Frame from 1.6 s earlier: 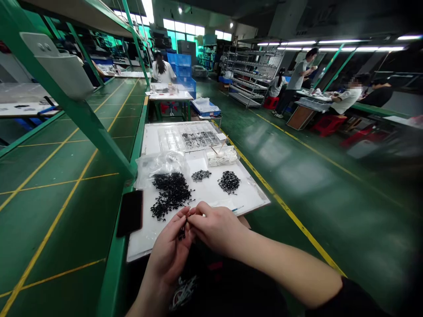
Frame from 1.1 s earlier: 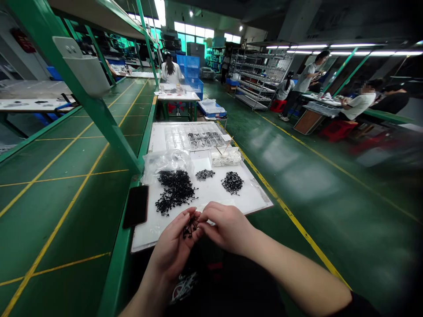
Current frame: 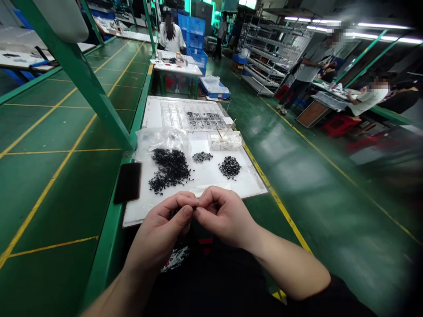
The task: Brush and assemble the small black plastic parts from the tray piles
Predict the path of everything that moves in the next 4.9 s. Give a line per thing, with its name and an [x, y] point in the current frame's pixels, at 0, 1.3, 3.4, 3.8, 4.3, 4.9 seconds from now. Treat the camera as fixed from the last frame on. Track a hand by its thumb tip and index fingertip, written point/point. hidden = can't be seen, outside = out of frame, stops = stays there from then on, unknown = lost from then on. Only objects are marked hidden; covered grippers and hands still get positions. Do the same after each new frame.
handful of small black plastic parts: [194, 209] [193, 207] [182, 200] [203, 207] [198, 209] [195, 211]
left hand: [192, 205]/[194, 206] [193, 209]/[191, 212] [184, 200]/[183, 207] [202, 212]/[204, 218] [198, 212]/[202, 218] [190, 215]/[193, 217]
right hand: [193, 213]/[203, 212] [321, 165]/[313, 176] [190, 164]/[189, 158] [204, 207]/[208, 198] [198, 209]/[201, 198] [198, 211]/[198, 211]

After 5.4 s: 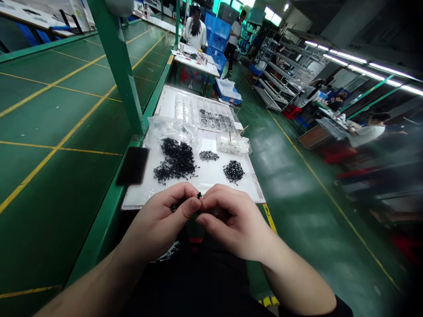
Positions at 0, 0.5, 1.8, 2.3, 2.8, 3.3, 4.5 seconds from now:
handful of small black plastic parts: [199, 196] [206, 205] [202, 203] [195, 199] [189, 196] [204, 210] [205, 206]
right hand: [198, 221]/[201, 217] [228, 201]/[225, 199] [227, 156]/[228, 157] unknown

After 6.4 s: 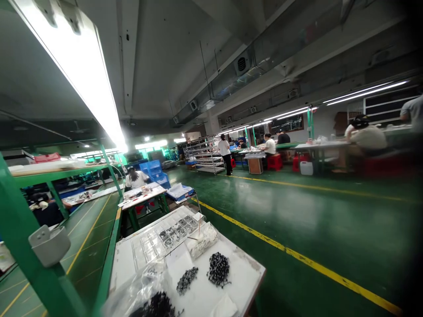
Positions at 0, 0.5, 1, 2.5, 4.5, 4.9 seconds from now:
thin blue-handled brush: hidden hidden hidden [217, 285] hidden [205, 316]

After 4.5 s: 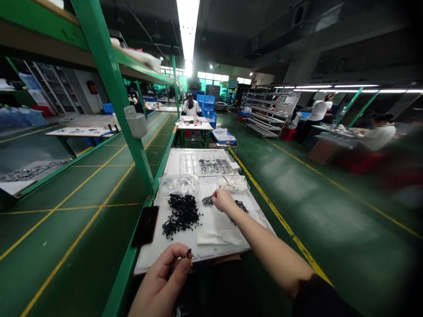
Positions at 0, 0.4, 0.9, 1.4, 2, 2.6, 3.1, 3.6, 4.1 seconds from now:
thin blue-handled brush: hidden [243, 254] [259, 281] [279, 315] [256, 266] hidden hidden [267, 236] [267, 212]
handful of small black plastic parts: [189, 253] [219, 253] [243, 289] [257, 290] [242, 248] [239, 249] [235, 243] [242, 248] [235, 249]
left hand: [190, 253]/[192, 259] [215, 254]/[218, 261] [238, 292]/[246, 305] [246, 296]/[260, 303] [231, 257]/[244, 254] [226, 250]/[237, 250] [238, 246]/[239, 256] [242, 249]/[240, 256] [235, 253]/[234, 256]
right hand: [209, 197]/[212, 197] [241, 238]/[238, 231] [242, 315]/[242, 291] outside/[257, 289] [246, 255]/[240, 247] [242, 248]/[246, 246] [237, 277]/[240, 265] [339, 215]/[328, 221] [324, 195]/[322, 201]

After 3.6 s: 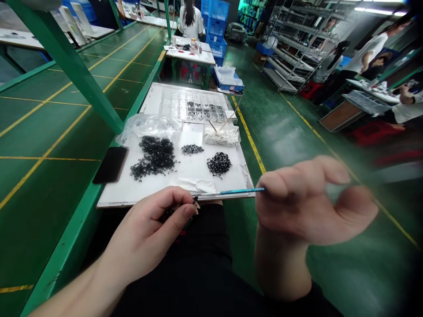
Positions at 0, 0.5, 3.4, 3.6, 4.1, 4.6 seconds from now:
thin blue-handled brush: [231, 192] [241, 162] [180, 180] hidden hidden hidden
handful of small black plastic parts: [196, 201] [187, 200] [158, 207] [157, 212] [153, 212] [153, 210]
left hand: [193, 203]/[192, 208] [184, 205]/[185, 207] [147, 213]/[152, 221] [151, 218]/[155, 226] [145, 221]/[151, 232] [144, 217]/[156, 218]
right hand: [365, 177]/[335, 184] [360, 140]/[345, 152] [203, 199]/[203, 202] [163, 220]/[156, 215] [153, 227]/[150, 216] [149, 216]/[144, 209]

